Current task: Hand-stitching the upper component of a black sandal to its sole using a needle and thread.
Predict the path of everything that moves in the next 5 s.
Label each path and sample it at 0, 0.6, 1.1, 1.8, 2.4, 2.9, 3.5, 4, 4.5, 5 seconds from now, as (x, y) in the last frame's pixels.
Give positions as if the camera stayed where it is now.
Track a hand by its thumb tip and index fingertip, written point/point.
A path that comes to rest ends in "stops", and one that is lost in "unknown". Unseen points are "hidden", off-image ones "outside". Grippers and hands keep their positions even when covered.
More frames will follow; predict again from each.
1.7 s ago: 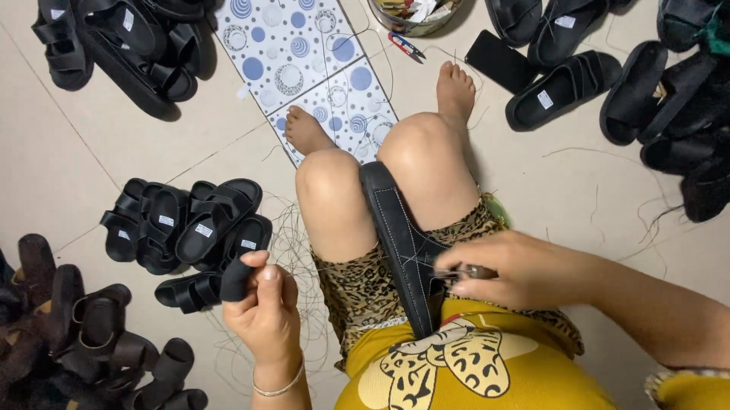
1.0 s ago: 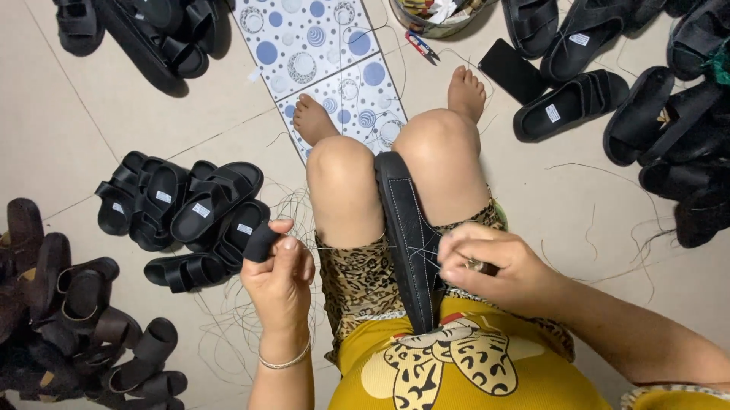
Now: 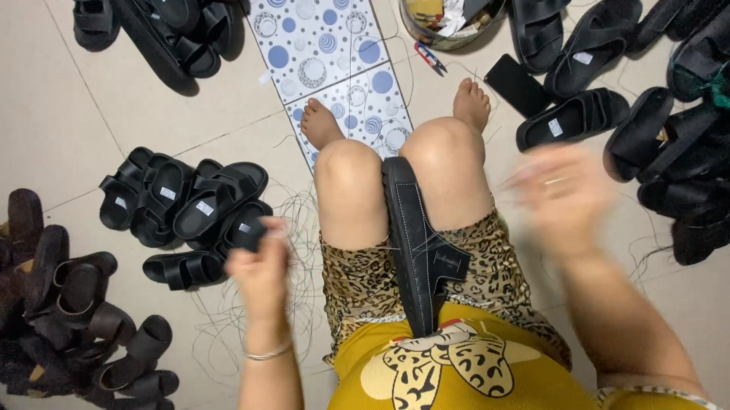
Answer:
wooden-handled stitching awl: hidden hidden (511, 205) (472, 245) (474, 247) (458, 251) hidden hidden hidden (484, 252)
dark sewing thread: (371, 246) (477, 189) (444, 254) (428, 256) (414, 265) (402, 273) (405, 258) (426, 250) (445, 243) (428, 253)
left hand: (279, 237)/(279, 222) (409, 328)/(419, 312) (409, 326)/(372, 343) (412, 286)/(388, 205) (422, 285)/(396, 200) (374, 296)/(386, 277) (365, 245)/(355, 205) (410, 270)/(399, 233) (394, 266)/(399, 225) (377, 271)/(374, 271)
right hand: (526, 169)/(534, 167) (476, 268)/(465, 226) (489, 203)/(499, 238) (464, 267)/(436, 248) (469, 283)/(438, 240) (446, 259)/(432, 228) (509, 258)/(480, 236) (462, 264)/(433, 234) (513, 254)/(497, 233) (455, 270)/(457, 272)

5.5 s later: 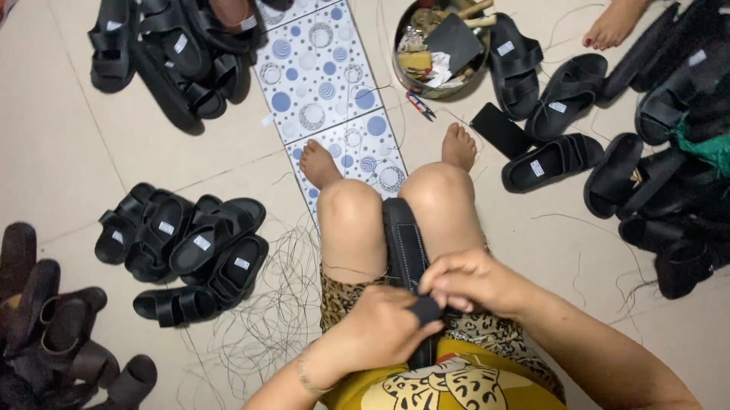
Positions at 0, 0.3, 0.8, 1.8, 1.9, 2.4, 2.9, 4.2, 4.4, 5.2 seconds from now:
black sandal with white stitching: (409, 264) (409, 264) (409, 264) (409, 264) (407, 263) (408, 258) (413, 262) (402, 247) (405, 256) (404, 259)
wooden-handled stitching awl: hidden hidden hidden hidden (460, 259) (458, 258) (441, 257) (507, 233) (486, 243) hidden
dark sewing thread: (415, 287) (377, 303) (423, 273) (367, 251) (459, 234) (459, 234) (395, 276) (446, 239) (439, 250) (395, 260)
left hand: (432, 322)/(430, 310) (344, 292)/(360, 297) (368, 318)/(387, 320) (291, 232)/(285, 197) (389, 287)/(370, 268) (410, 297)/(392, 217) (372, 297)/(379, 277) (423, 281)/(416, 286) (420, 285)/(424, 274) (435, 299)/(430, 298)
right hand: (437, 284)/(424, 288) (415, 269)/(413, 271) (462, 263)/(449, 238) (475, 271)/(451, 252) (453, 282)/(424, 265) (460, 284)/(428, 253) (432, 267)/(416, 238) (484, 242)/(471, 239) (456, 254)/(449, 229) (435, 266)/(435, 277)

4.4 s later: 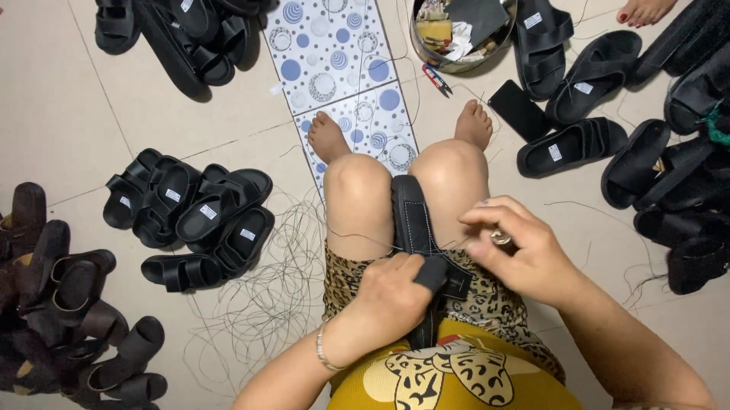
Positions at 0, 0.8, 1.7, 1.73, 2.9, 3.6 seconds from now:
wooden-handled stitching awl: (502, 239) hidden hidden hidden (466, 244) (424, 237)
dark sewing thread: (452, 244) (405, 253) (429, 261) (429, 261) hidden hidden
left hand: (430, 280)/(435, 269) (446, 295)/(441, 294) (378, 229)/(401, 222) (377, 219)/(393, 213) (417, 290)/(404, 202) (420, 274)/(402, 190)
right hand: (470, 249)/(464, 223) (447, 261)/(446, 272) (460, 266)/(453, 242) (460, 270)/(460, 254) (466, 269)/(439, 251) (427, 243)/(433, 233)

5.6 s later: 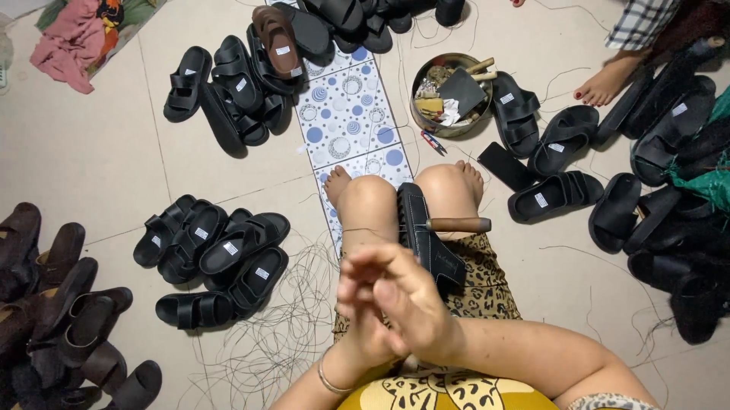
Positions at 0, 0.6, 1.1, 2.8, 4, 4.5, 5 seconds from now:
left hand: (392, 341)/(372, 265) (307, 275)/(366, 252) (396, 385)/(399, 339) (407, 350)/(411, 318) unknown
right hand: (371, 297)/(342, 277) (322, 355)/(303, 312) (360, 352)/(319, 331) unknown

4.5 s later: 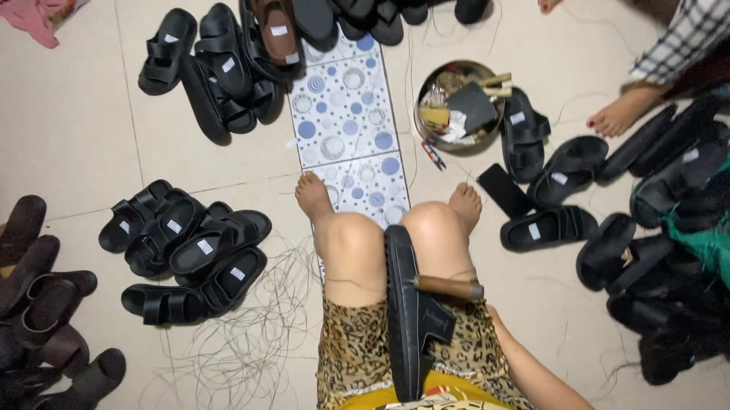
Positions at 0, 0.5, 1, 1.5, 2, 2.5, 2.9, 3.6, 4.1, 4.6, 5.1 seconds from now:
black sandal with white stitching: (408, 312) (408, 312) (396, 298) (405, 290) (405, 294) (405, 294) (405, 294) (405, 294) (405, 294) (407, 288) (406, 284)
dark sewing thread: (356, 284) (356, 284) (357, 276) (358, 268) (359, 259) (410, 272) (396, 274) (421, 281) (441, 221) stops
right hand: (494, 264)/(495, 268) (500, 250)/(503, 249) (415, 269)/(414, 269) (439, 275)/(416, 255) (456, 261)/(460, 285) (447, 306)/(459, 307) (483, 215)/(486, 210) (445, 301)/(442, 298) (469, 229)/(473, 218) (445, 293)/(415, 276) (412, 281)/(408, 268)

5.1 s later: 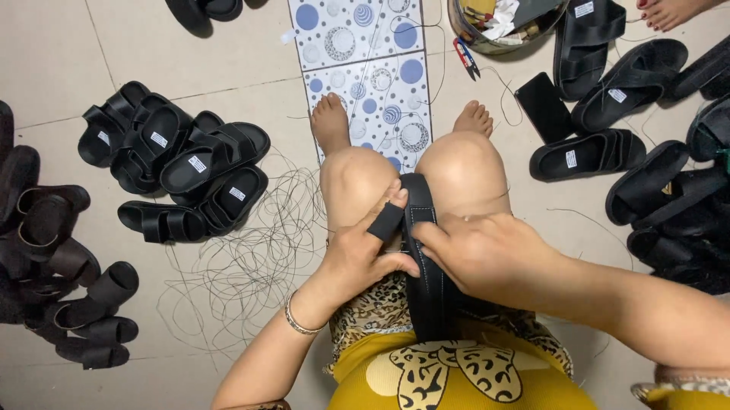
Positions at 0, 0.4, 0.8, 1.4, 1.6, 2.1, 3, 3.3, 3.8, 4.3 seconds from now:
wooden-handled stitching awl: hidden hidden (528, 228) (507, 259) (509, 249) (495, 247) (512, 192) (512, 196) (512, 202) (512, 209)
dark sewing thread: (488, 202) (393, 254) (447, 235) (392, 233) (397, 241) (403, 238) (432, 228) (418, 241) (453, 260) (449, 250)
left hand: (422, 272)/(406, 190) (379, 252)/(376, 272) (356, 230)/(350, 202) (362, 234)/(351, 206) (356, 242)/(351, 216) (375, 243)/(373, 220) (374, 247)/(378, 235) (256, 241)/(251, 236) (416, 283)/(398, 218) (405, 312)/(381, 326)
right hand: (433, 249)/(428, 232) (445, 247)/(432, 216) (513, 242)/(489, 213) (472, 283)/(476, 291) (468, 279)/(467, 262) (458, 259)/(460, 265) (493, 199)/(487, 194) outside (466, 273)/(467, 274) (484, 197)/(499, 232)

